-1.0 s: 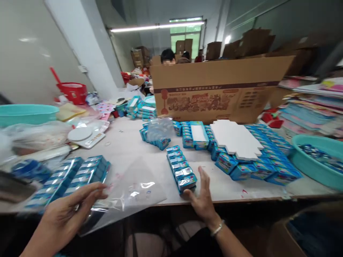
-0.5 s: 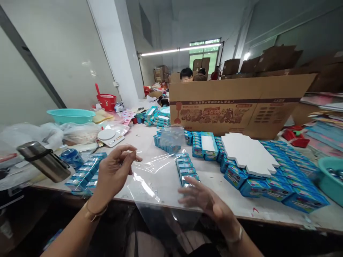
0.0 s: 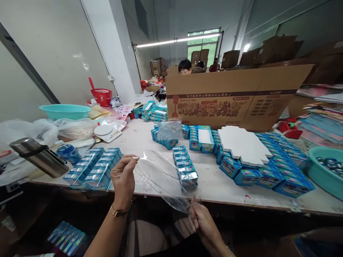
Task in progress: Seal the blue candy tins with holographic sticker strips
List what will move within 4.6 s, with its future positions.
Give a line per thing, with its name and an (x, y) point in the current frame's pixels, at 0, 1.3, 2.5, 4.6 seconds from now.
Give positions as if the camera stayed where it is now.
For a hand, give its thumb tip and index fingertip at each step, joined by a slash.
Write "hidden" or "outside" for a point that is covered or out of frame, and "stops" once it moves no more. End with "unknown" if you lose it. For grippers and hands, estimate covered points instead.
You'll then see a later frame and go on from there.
clear plastic sleeve: (161, 182) (203, 202) (198, 244) (175, 132)
filled tray of blue candy tins: (185, 168) (185, 168) (185, 168) (175, 150)
left hand: (137, 160)/(137, 164) (166, 156)/(170, 153) (175, 169)/(179, 165) (164, 141)/(166, 143)
right hand: (192, 198)/(192, 220) (215, 173)/(195, 173) (232, 189)/(218, 188) (177, 136)/(177, 138)

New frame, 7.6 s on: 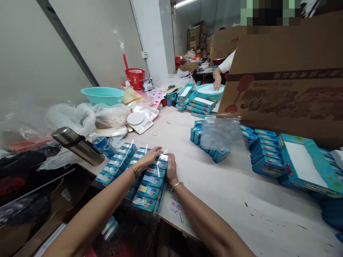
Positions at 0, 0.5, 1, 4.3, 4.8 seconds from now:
filled tray of blue candy tins: (153, 182) (156, 181) (160, 179) stops
blue cardboard tray with white inside: (305, 164) (305, 164) (305, 164) (248, 222) (259, 239)
right hand: (171, 154)/(166, 156) (307, 225)/(293, 215) unknown

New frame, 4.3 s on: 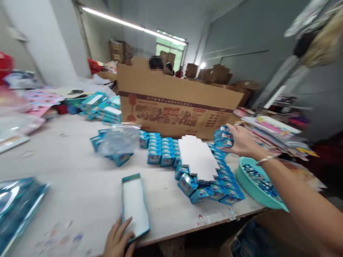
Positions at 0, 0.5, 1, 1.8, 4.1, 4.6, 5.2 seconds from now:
blue cardboard tray with white inside: (135, 207) (134, 217) (134, 212) (134, 213) (137, 209) (138, 211) (133, 211)
bunch of three blue candy tins: (223, 138) (125, 191) (128, 189) (135, 184) (131, 182) stops
left hand: (127, 240)/(132, 237) (119, 250)/(127, 246) (120, 245)/(127, 243) (119, 177)/(131, 170) (136, 203)/(120, 178) (127, 222)/(127, 198) (126, 221)/(124, 200)
right hand: (220, 148)/(224, 126) (128, 209)/(123, 173) (126, 210)/(122, 173) (145, 171)/(146, 162) unknown

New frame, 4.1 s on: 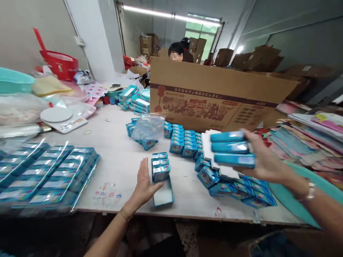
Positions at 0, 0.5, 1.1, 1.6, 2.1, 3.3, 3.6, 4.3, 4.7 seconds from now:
blue cardboard tray with white inside: (162, 186) (162, 189) (158, 187) (160, 183) (147, 183) stops
bunch of three blue candy tins: (160, 166) (160, 166) (160, 166) (162, 160) (147, 160) stops
bunch of three blue candy tins: hidden (163, 185) (161, 186) (161, 184) (150, 185) stops
clear plastic sleeve: hidden hidden hidden hidden hidden (151, 143) (136, 186) (170, 200) (157, 206)
left hand: (162, 180)/(150, 158) (154, 193)/(154, 175) (153, 193)/(151, 177) (151, 175)/(154, 164) (140, 178)/(136, 167) (101, 135)/(124, 135) (132, 159)/(133, 155) (152, 187)/(144, 180) (132, 191)/(131, 183)

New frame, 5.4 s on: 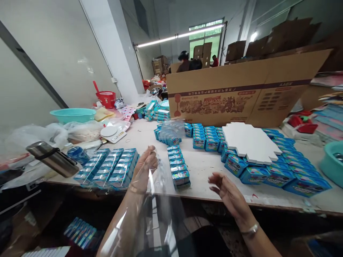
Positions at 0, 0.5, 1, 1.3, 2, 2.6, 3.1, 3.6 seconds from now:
blue cardboard tray with white inside: (178, 173) (178, 173) (178, 173) (178, 173) (175, 152) (174, 152) (174, 152) (186, 173)
bunch of three blue candy tins: (180, 174) (180, 174) (180, 174) (180, 174) hidden hidden hidden (189, 171)
clear plastic sleeve: (153, 214) (188, 211) (189, 225) (187, 218) (174, 128) (170, 132) (173, 146) (185, 168)
left hand: (152, 144)/(153, 152) (180, 174)/(180, 173) (173, 183)/(172, 186) (173, 175)/(172, 185) (162, 145)/(161, 146) (163, 140)/(163, 145) (164, 155)/(163, 156) (168, 152)/(169, 149)
right hand: (222, 177)/(212, 175) (196, 177)/(196, 187) (193, 180)/(193, 184) (188, 169)/(189, 177) (176, 135)/(177, 140) (171, 138)/(171, 138) (177, 153)/(177, 154) unknown

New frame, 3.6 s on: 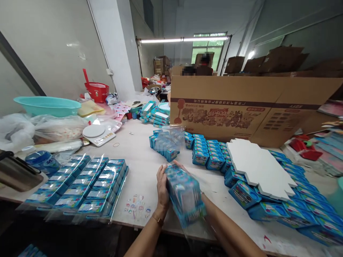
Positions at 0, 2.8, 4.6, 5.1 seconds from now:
blue cardboard tray with white inside: (185, 200) hidden outside outside
bunch of three blue candy tins: (177, 178) outside outside outside
bunch of three blue candy tins: (189, 198) hidden outside outside
clear plastic sleeve: (185, 196) hidden outside outside

